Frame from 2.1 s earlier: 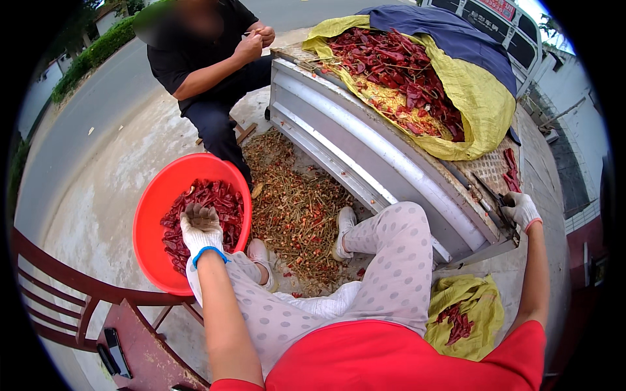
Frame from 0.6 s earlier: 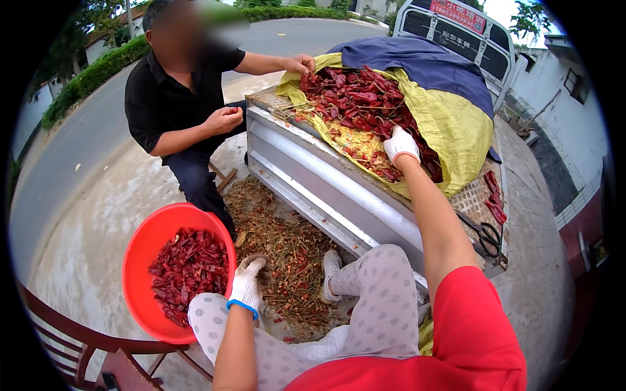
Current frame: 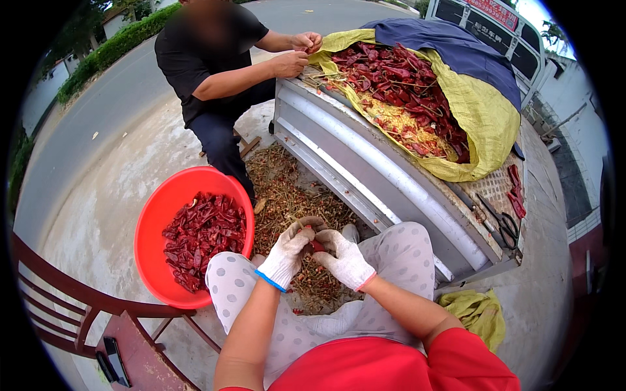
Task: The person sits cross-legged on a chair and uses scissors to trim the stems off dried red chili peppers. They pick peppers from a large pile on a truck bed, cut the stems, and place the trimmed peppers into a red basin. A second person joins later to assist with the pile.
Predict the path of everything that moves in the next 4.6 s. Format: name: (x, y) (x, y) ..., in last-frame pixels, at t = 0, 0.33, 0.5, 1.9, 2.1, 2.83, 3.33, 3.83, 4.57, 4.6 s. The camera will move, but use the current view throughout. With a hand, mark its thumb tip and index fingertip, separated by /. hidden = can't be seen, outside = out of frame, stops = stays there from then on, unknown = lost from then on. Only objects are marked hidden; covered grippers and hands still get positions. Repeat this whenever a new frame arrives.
dried red chili pepper: (315, 243) (310, 234) (312, 240) (321, 238) (311, 234) (301, 237) (304, 233) (304, 232) (296, 229) (297, 229)
long dried red chili pepper: hidden hidden hidden hidden hidden hidden hidden hidden (377, 154) (371, 166)
left hand: (307, 231)/(316, 224) (317, 235)/(319, 219) (320, 240)/(321, 222) (322, 245)/(325, 238) (315, 241)/(320, 236) (311, 250)/(310, 235) (313, 246)/(313, 234) (311, 244)/(311, 231) (306, 238)/(308, 227) (307, 239)/(309, 228)
right hand: (318, 256)/(318, 238) (318, 253)/(317, 238) (323, 251)/(324, 240) (338, 202)/(336, 213) (341, 205)/(339, 206) (437, 128)/(441, 116) (431, 126)/(427, 112) (432, 115)/(437, 113) (391, 155)/(388, 154) (385, 166)/(382, 165)

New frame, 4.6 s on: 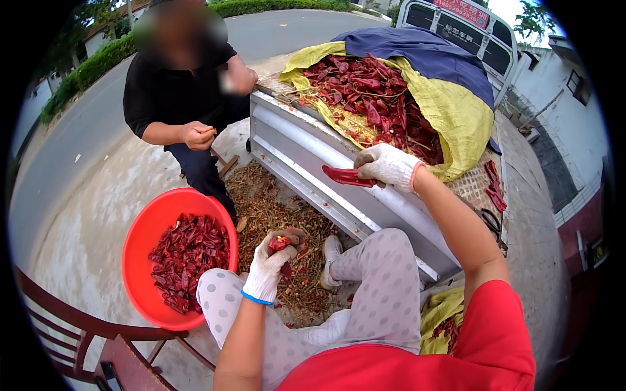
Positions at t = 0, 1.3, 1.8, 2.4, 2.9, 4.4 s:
dried red chili pepper: (280, 243) (289, 250) (284, 251) (288, 254) (280, 250) hidden
long dried red chili pepper: (348, 177) (297, 253) (293, 255) (298, 259) (294, 255) hidden
left hand: (290, 253)/(291, 242) (305, 257)/(305, 240) (301, 258)/(302, 244) (305, 263)/(305, 250) (301, 256)/(300, 247) (174, 230)/(174, 223)
right hand: (361, 176)/(360, 175) (311, 250)/(304, 240) (309, 256)/(304, 249) (308, 246)/(305, 245) (308, 227)/(305, 231) (408, 117)/(406, 112)

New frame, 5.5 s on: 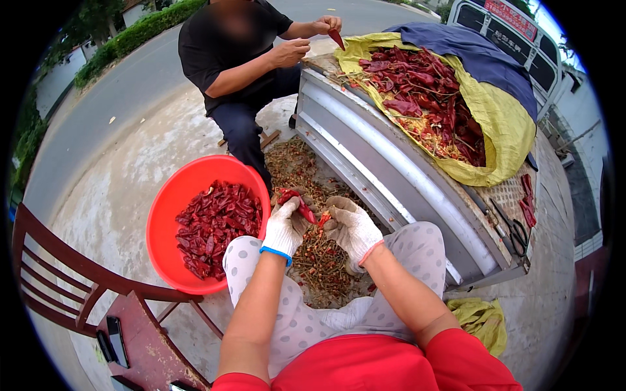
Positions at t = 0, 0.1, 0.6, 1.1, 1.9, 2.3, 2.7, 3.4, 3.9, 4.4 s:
black-handled scissors: (512, 226) (512, 226) (512, 226) (512, 226) (511, 227) (511, 235) (413, 251) (367, 244) (380, 238) (500, 215)
dried red chili pepper: (299, 205) (307, 210) (309, 215) (311, 216) (320, 215) (319, 218) (326, 224) (323, 228) (328, 231) (327, 226)
left hand: (295, 200)/(298, 189) (307, 206)/(308, 190) (321, 216)/(320, 205) (322, 220)/(324, 210) (329, 225)/(326, 214) (329, 225)/(328, 218) (336, 236)/(336, 225) (336, 242)/(348, 237) (338, 247)/(338, 237) (334, 241)/(337, 231)
right hand: (332, 211)/(328, 203) (334, 206)/(331, 197) (328, 209)/(327, 197) (323, 215)/(321, 208) (517, 237)/(518, 225) (516, 246)/(519, 232) (415, 275)/(431, 241) (377, 263)/(388, 240) (383, 255)/(394, 241) (502, 225)/(509, 219)

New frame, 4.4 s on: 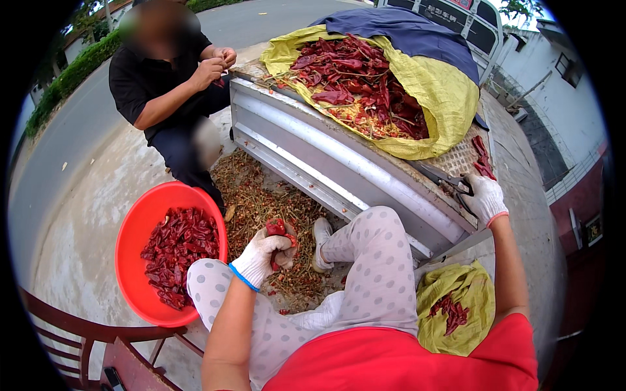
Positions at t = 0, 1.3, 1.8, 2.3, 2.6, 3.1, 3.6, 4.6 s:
black-handled scissors: (454, 182) (467, 182) stops
dried red chili pepper: (277, 232) (294, 253) (296, 242) (284, 232) (192, 217) hidden hidden hidden
broad dried red chili pepper: (334, 97) (334, 97) (334, 97) (334, 97) (334, 97) (334, 97) (300, 156) (286, 251)
left hand: (287, 246)/(288, 235) (304, 241)/(307, 237) (298, 237)/(299, 237) (282, 227)/(281, 230) (175, 215)/(187, 205) (175, 235)/(181, 230) (261, 226)/(261, 214) (282, 244)/(292, 222)
right hand: (459, 192)/(466, 184) (307, 243)/(302, 233) (301, 221)/(298, 223) (309, 203)/(307, 209) (301, 205)/(302, 196) (346, 102)/(350, 88) (319, 151)/(316, 135) (293, 236)/(285, 229)

